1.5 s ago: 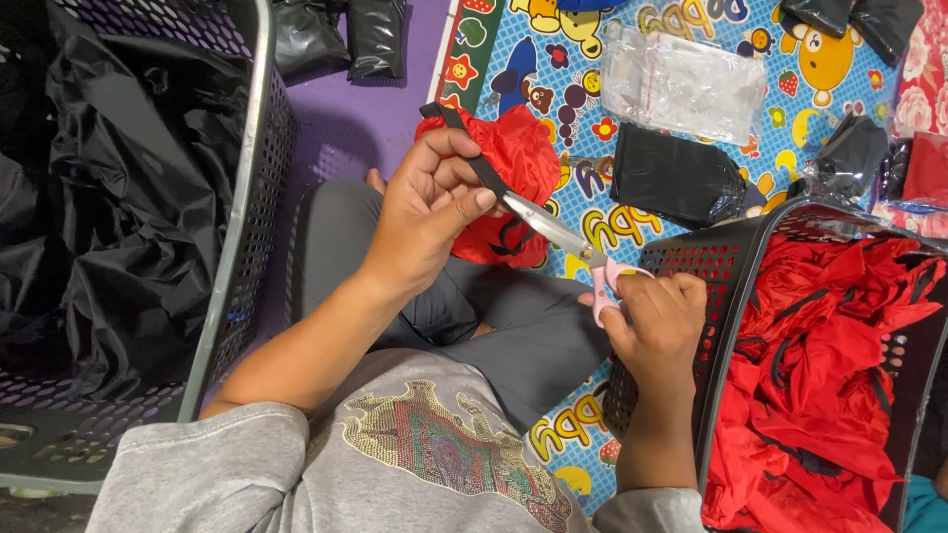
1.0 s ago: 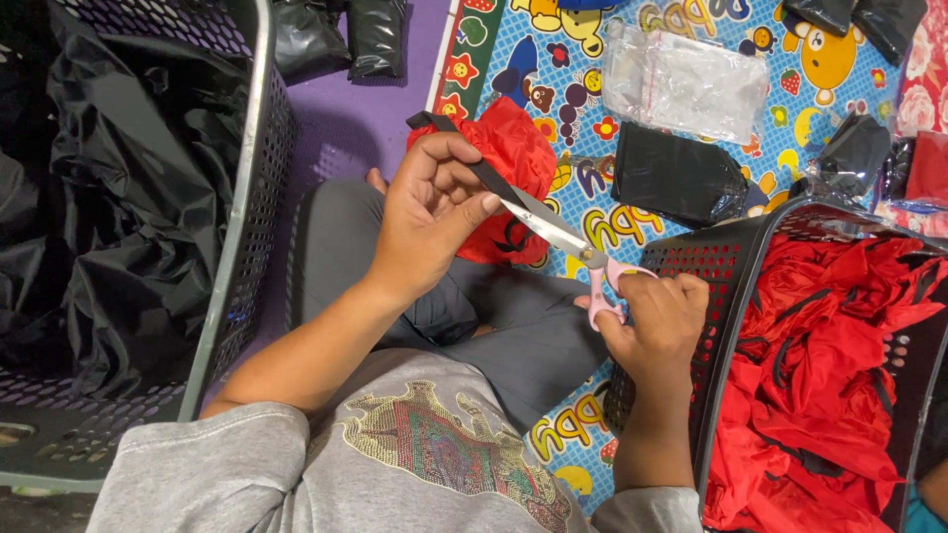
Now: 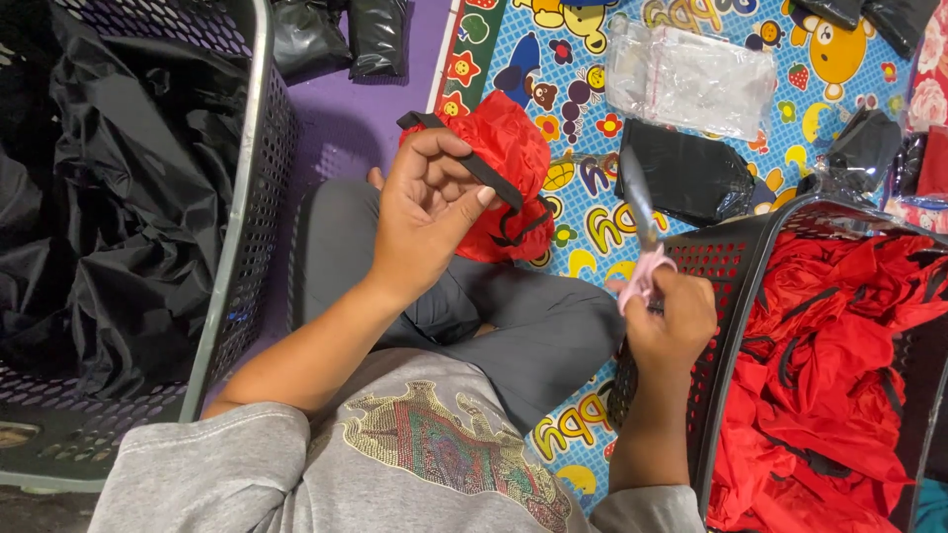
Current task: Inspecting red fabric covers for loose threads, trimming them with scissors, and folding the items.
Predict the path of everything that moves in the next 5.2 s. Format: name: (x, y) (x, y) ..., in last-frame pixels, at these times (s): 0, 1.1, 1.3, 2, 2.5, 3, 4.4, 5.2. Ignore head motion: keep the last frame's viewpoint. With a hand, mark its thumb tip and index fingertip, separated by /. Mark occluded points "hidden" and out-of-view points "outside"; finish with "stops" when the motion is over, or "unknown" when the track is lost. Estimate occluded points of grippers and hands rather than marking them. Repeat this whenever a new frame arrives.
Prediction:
red fabric cover with black trim: (507, 163) (521, 180) (531, 180) (544, 189) (555, 198) (572, 186) (588, 214) (555, 249)
pink-handled scissors: (649, 240) (598, 258) (620, 234) (620, 234) (620, 234) (620, 234) hidden hidden
left hand: (491, 190)/(466, 148) (508, 203)/(450, 135) (518, 210)/(491, 155) (478, 186)/(484, 179) (523, 222)/(524, 207) (495, 188)/(497, 173) (539, 250)/(537, 221) (504, 218)/(499, 248)
right hand: (637, 281)/(645, 276) (616, 245)/(620, 247) (565, 248)/(599, 254) (600, 241)/(595, 255) (566, 260)/(557, 238) (666, 257)/(640, 247) (591, 266)/(593, 262) (656, 256)/(637, 257)

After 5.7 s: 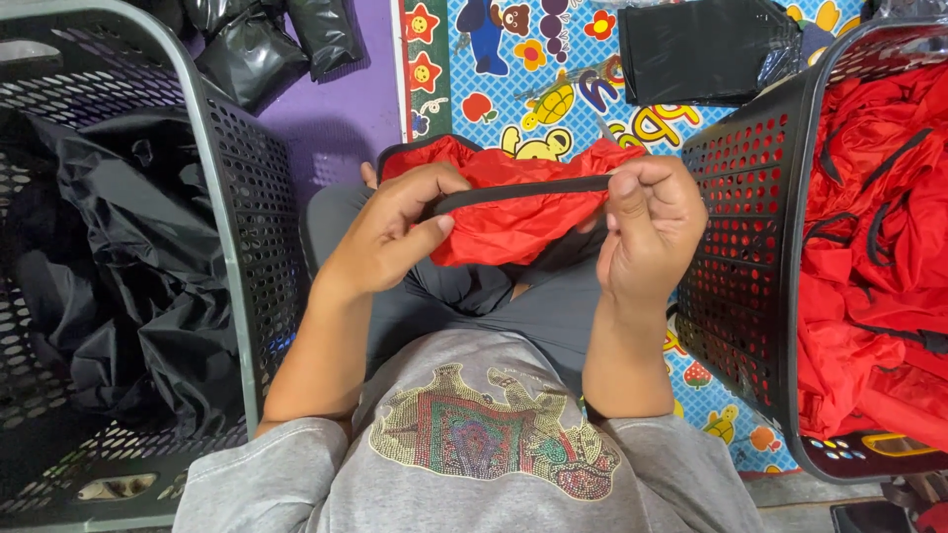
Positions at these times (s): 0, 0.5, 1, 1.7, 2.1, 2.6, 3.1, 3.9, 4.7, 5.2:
red fabric cover with black trim: (511, 200) (499, 159) (490, 159) (500, 155) (501, 158) (509, 167) (521, 152) (480, 148) (457, 131) (444, 134)
left hand: (449, 217)/(473, 211) (415, 164)/(433, 165) (459, 186)/(452, 217) (417, 158)/(423, 172) (467, 174)/(440, 177) (467, 174)/(474, 186) (472, 219)/(453, 210) (467, 174)/(449, 159) (470, 190)/(450, 161) (460, 192)/(436, 158)
right hand: (631, 171)/(613, 175) (566, 182)/(575, 178) (501, 227)/(496, 198) (657, 174)/(640, 146) (685, 171)/(666, 148) (659, 194)/(615, 195) (537, 189)/(530, 183) (503, 200)/(483, 215) (480, 177)/(477, 170) (484, 170)/(472, 170)

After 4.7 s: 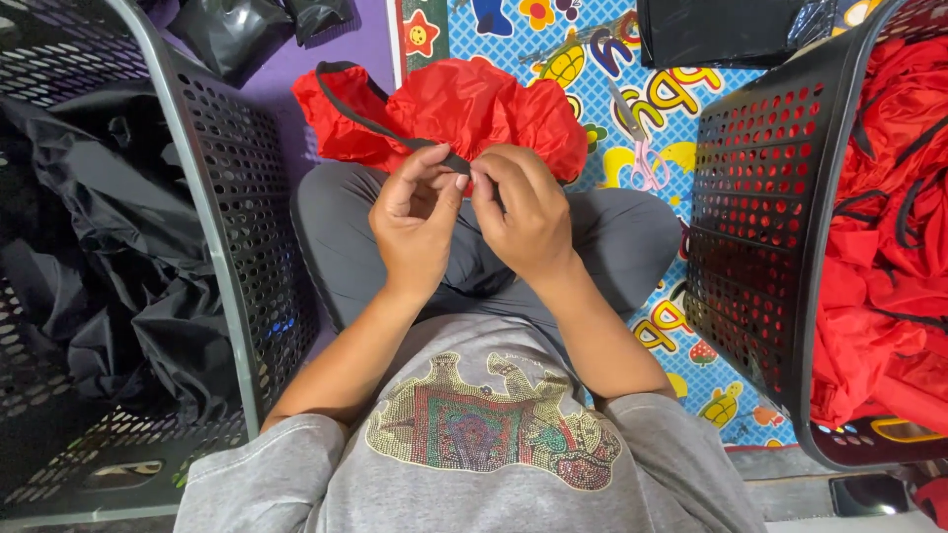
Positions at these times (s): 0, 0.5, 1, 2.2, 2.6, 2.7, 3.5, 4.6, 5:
red fabric cover with black trim: (452, 111) (437, 114) (436, 115) (436, 111) (412, 109) (419, 111) (434, 147) (421, 137) (435, 145)
left hand: (467, 174)/(445, 143) (457, 176)/(430, 139) (461, 175)/(434, 136) (434, 161)/(429, 148) (451, 174)/(441, 153) (459, 180)/(446, 153) (455, 184)/(459, 184) (452, 174)/(464, 185) (451, 174)/(465, 189)
right hand: (477, 163)/(473, 156) (481, 156)/(468, 156) (477, 153)/(466, 155) (482, 177)/(482, 177) (466, 179)/(470, 169) (474, 177)/(473, 170) (505, 160)/(490, 163) (480, 179)/(482, 177) (500, 169)/(494, 167)

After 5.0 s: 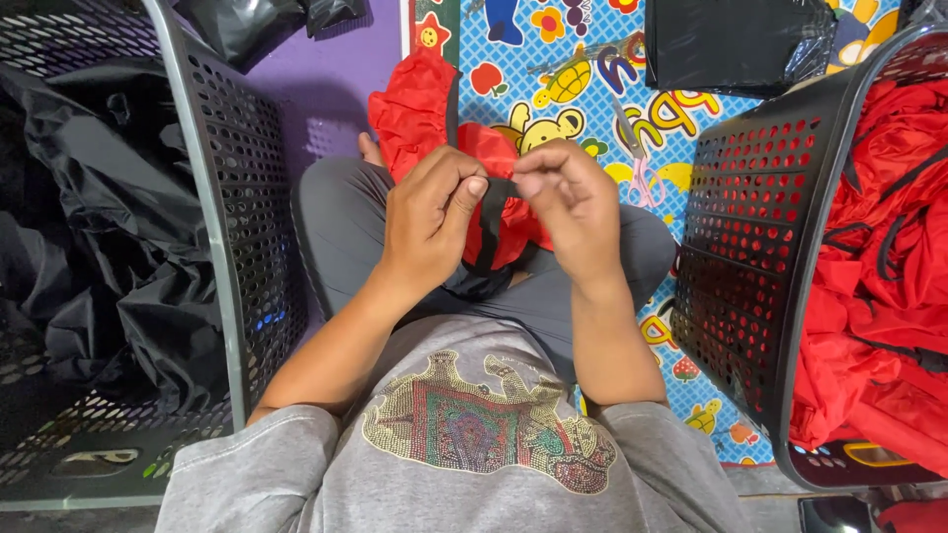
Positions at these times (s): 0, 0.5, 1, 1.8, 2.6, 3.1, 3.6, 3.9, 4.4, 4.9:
red fabric cover with black trim: (462, 142) (467, 141) (460, 135) (472, 115) (466, 114) (465, 114) (467, 117) (467, 117) (466, 117) (456, 113)
left hand: (479, 172)/(489, 188) (498, 189)/(495, 187) (487, 175)/(483, 164) (495, 176)/(464, 142) (482, 180)/(464, 138) (475, 172)/(461, 146) (481, 175)/(466, 151) (481, 179)/(464, 153) (480, 179)/(463, 152) (469, 177)/(453, 153)
right hand: (522, 171)/(516, 169) (538, 168)/(526, 172) (520, 179)/(522, 177) (501, 176)/(514, 185) (503, 176)/(518, 183) (519, 184)/(519, 180) (500, 179)/(520, 188) (505, 177)/(519, 188) (509, 173)/(511, 179) (512, 177)/(515, 177)

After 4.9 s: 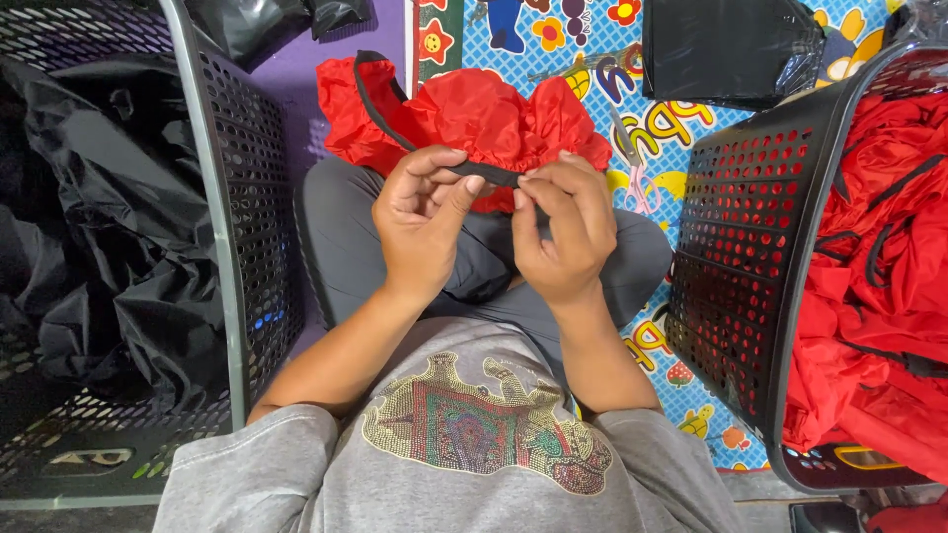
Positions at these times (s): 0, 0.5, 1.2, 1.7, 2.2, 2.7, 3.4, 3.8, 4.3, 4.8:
red fabric cover with black trim: (462, 118) (453, 113) (460, 116) (462, 118) (465, 127) (443, 117) (438, 118) (438, 115) (444, 114) (447, 119)
left hand: (472, 182)/(457, 157) (477, 184)/(463, 160) (475, 179)/(461, 156) (480, 184)/(448, 149) (459, 159)/(415, 128) (471, 171)/(413, 139) (464, 171)/(408, 140) (465, 172)/(402, 141) (469, 176)/(407, 149) (471, 177)/(375, 131)
right hand: (517, 182)/(519, 182) (517, 177)/(519, 185) (536, 176)/(534, 181) (497, 190)/(503, 180) (521, 190)/(521, 203) (508, 193)/(525, 211) (508, 191)/(494, 196) (496, 197)/(511, 182) (531, 188)/(528, 187) (495, 202)/(512, 187)

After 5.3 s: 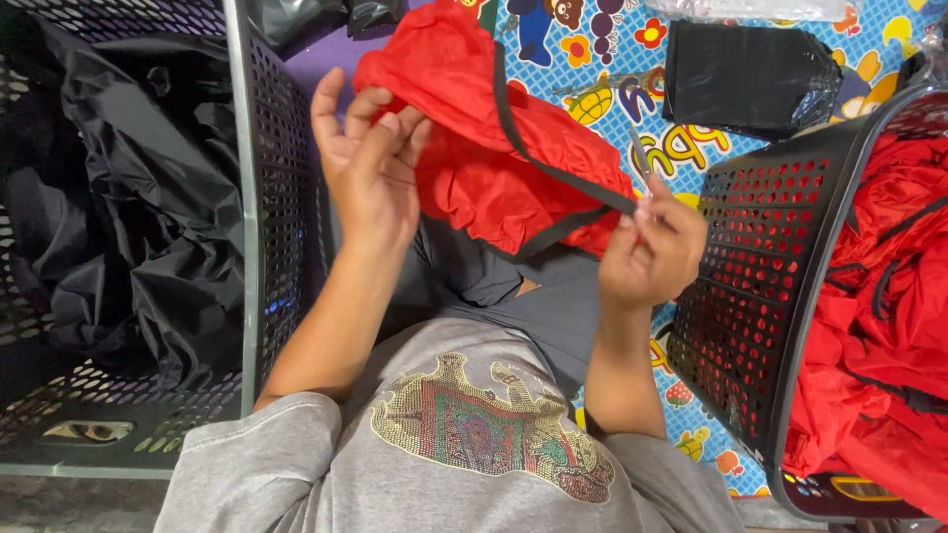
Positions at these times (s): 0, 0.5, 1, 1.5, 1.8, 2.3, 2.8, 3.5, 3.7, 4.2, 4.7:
red fabric cover with black trim: (492, 141) (539, 223) (541, 198) (519, 193) (527, 131) (547, 106) (547, 83) (562, 109) (585, 100) (553, 123) (529, 159)
left hand: (390, 126)/(336, 76) (523, 207)/(520, 202) (404, 125)/(397, 146) (359, 104)/(364, 92) (361, 45)/(378, 54) (319, 33)/(313, 20) outside (546, 88)/(546, 9) (588, 129)/(589, 38) (511, 161)/(560, 61) (498, 78)/(489, 104)
right hand: (632, 208)/(639, 217) (627, 197)/(615, 195) (735, 172)/(726, 165) (688, 191)/(708, 157) (716, 160)/(732, 144) (766, 176)/(784, 151) (746, 170)/(760, 148) (593, 181)/(608, 154) (526, 169)/(552, 157) (614, 177)/(629, 173) (600, 184)/(593, 180)

